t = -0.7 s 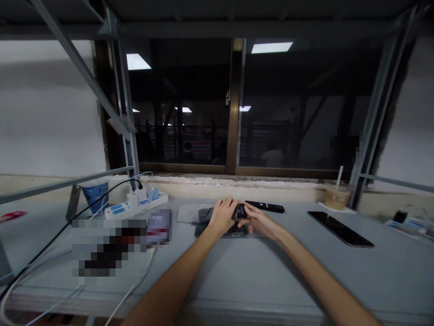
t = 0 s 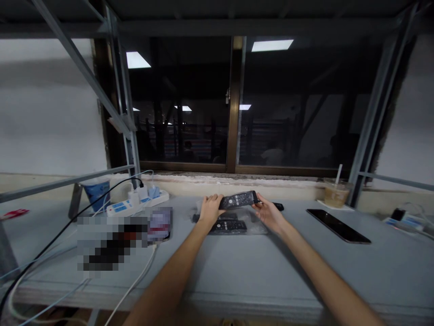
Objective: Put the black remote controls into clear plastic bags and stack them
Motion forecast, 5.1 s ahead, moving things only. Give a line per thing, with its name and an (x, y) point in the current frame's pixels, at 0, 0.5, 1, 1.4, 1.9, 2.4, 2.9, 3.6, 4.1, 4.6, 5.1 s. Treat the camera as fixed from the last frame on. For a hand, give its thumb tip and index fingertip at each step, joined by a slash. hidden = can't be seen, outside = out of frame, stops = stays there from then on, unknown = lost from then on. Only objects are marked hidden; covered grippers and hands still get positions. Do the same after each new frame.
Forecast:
black remote control: (237, 200) (226, 206) (222, 204) (226, 206) (232, 208) (227, 212) stops
clear plastic bag: (229, 201) (234, 206) (227, 203) (226, 207) (230, 209) stops
left hand: (223, 211)/(222, 200) (230, 213)/(232, 199) (231, 211)/(227, 197) (226, 208)/(222, 202) (226, 208)/(227, 204) (227, 210)/(227, 209) (225, 207)/(225, 208) (221, 208)/(221, 210) (222, 206)/(221, 208) (211, 201)/(210, 202) (208, 200)/(207, 202)
right hand: (257, 195)/(252, 196) (248, 206)/(246, 200) (252, 203)/(251, 198) (255, 203)/(254, 197) (256, 203)/(253, 198) (257, 201)/(255, 198) (252, 200)/(252, 202) (257, 197)/(256, 198) (258, 197)/(257, 200) unknown

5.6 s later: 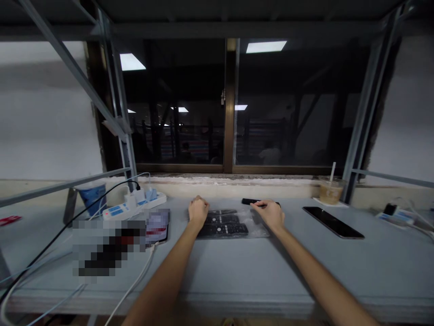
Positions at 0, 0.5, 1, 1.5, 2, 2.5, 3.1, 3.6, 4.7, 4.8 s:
right hand: (253, 204)/(255, 207) (261, 202)/(259, 205) (259, 207)/(261, 209) (256, 206)/(258, 208) (260, 206)/(259, 208) (259, 208)/(258, 209) (260, 207)/(258, 208) (258, 209)/(259, 210) (264, 210)/(269, 205) (265, 210)/(270, 205)

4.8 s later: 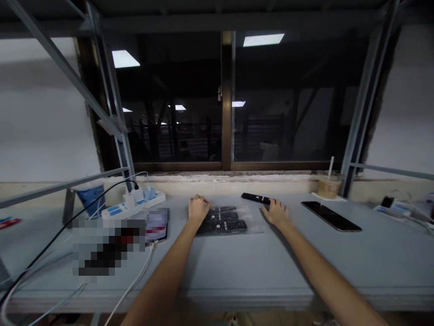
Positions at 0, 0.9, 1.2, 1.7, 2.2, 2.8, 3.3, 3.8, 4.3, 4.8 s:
black remote control: (260, 199) (262, 200) (261, 199) (262, 201) (258, 202) (256, 203) (255, 203) (257, 203) (258, 188) (245, 192)
clear plastic bag: hidden (219, 200) (219, 200) (221, 202) (214, 182) (223, 193) (212, 204) (203, 208) (198, 204) (199, 206)
left hand: (210, 202)/(208, 203) (212, 205)/(210, 210) (212, 205)/(210, 209) (212, 206)/(211, 209) (211, 196)/(214, 188) (215, 198)/(217, 201) (240, 216)/(235, 202) (220, 204)/(222, 202) (211, 207)/(219, 203) (214, 207)/(217, 208)
right hand: (264, 206)/(269, 201) (267, 204)/(269, 201) (265, 206)/(266, 203) (267, 205)/(268, 205) (266, 211)/(264, 200) (265, 212)/(259, 202) (263, 212)/(258, 202) (260, 207)/(258, 200) (259, 194)/(259, 185) (258, 205)/(244, 194)

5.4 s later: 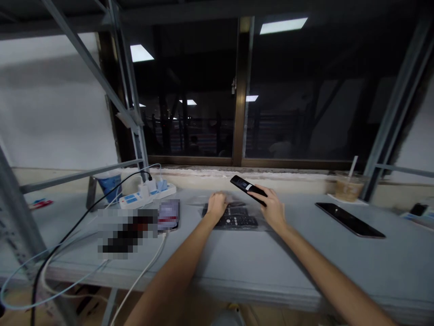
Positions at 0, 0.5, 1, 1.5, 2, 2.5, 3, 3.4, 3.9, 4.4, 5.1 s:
black remote control: (250, 189) (264, 186) (259, 187) (263, 183) (262, 192) (263, 193) (257, 196) (245, 200) (240, 201) (238, 205) (244, 200)
clear plastic bag: (207, 199) (203, 198) (207, 200) (207, 201) (209, 197) (209, 200) (207, 203) (211, 204) (210, 205) (216, 204) (224, 203)
left hand: (226, 202)/(226, 202) (226, 201)/(227, 203) (225, 202)/(228, 200) (225, 202)/(227, 202) (225, 198)/(228, 195) (239, 202)/(238, 195) (241, 208)/(238, 202) (240, 206)/(237, 200) (239, 206)/(237, 199) (243, 207)/(243, 199) (239, 207)/(238, 196)
right hand: (265, 205)/(248, 192) (275, 183)/(278, 180) (265, 195)/(258, 189) (273, 185)/(276, 180) (278, 187)/(277, 187) (281, 185)/(278, 184) (268, 186)/(268, 185) (257, 188)/(248, 192) (253, 193)/(246, 194) (248, 198)/(245, 194) (259, 189)/(256, 186)

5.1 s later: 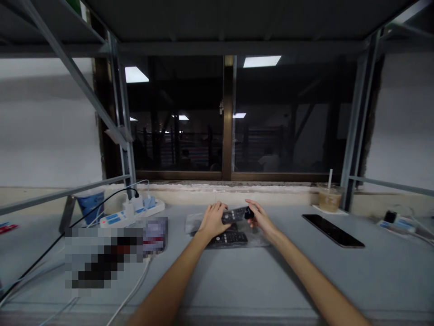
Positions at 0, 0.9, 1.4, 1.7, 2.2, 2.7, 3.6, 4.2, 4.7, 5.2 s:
black remote control: (234, 216) (226, 213) (221, 214) (223, 221) (223, 223) (224, 222) (208, 214) (214, 216) stops
clear plastic bag: (214, 219) (224, 213) (231, 214) (231, 218) (230, 220) (230, 220) (216, 212) (223, 215) stops
left hand: (230, 223)/(228, 212) (229, 220)/(225, 210) (235, 223)/(232, 209) (240, 223)/(233, 215) (241, 226)/(232, 218) (244, 227)/(236, 216) (214, 216)/(210, 209) (222, 217)/(218, 218) (234, 223)/(219, 216) (234, 229)/(219, 216)
right hand: (248, 204)/(245, 201) (245, 213)/(242, 205) (241, 214)/(240, 211) (250, 209)/(243, 206) (241, 210)/(237, 215) (243, 210)/(243, 219) (253, 209)/(250, 205) (253, 211)/(250, 208) (249, 214)/(246, 210) (236, 231)/(234, 220)

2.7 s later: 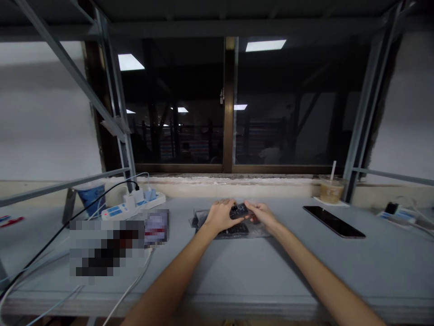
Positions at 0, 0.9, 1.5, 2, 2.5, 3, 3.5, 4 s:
black remote control: (225, 214) (209, 206) (215, 208) (217, 206) (217, 206) (217, 206) (217, 206) (221, 205)
clear plastic bag: (231, 212) (217, 204) (223, 207) (225, 206) (225, 206) (225, 206) (225, 206) (229, 205)
left hand: (245, 218)/(237, 208) (215, 208)/(211, 201) (222, 209)/(218, 210) (234, 214)/(220, 208) (235, 220)/(219, 208) (235, 219)/(221, 209) (223, 247)/(221, 210) (230, 233)/(224, 204)
right hand: (244, 202)/(244, 211) (254, 201)/(250, 197) (254, 203)/(251, 200) (250, 205)/(247, 202) (237, 222)/(235, 212) (236, 227)/(234, 211) (238, 242)/(230, 213) (238, 231)/(235, 212)

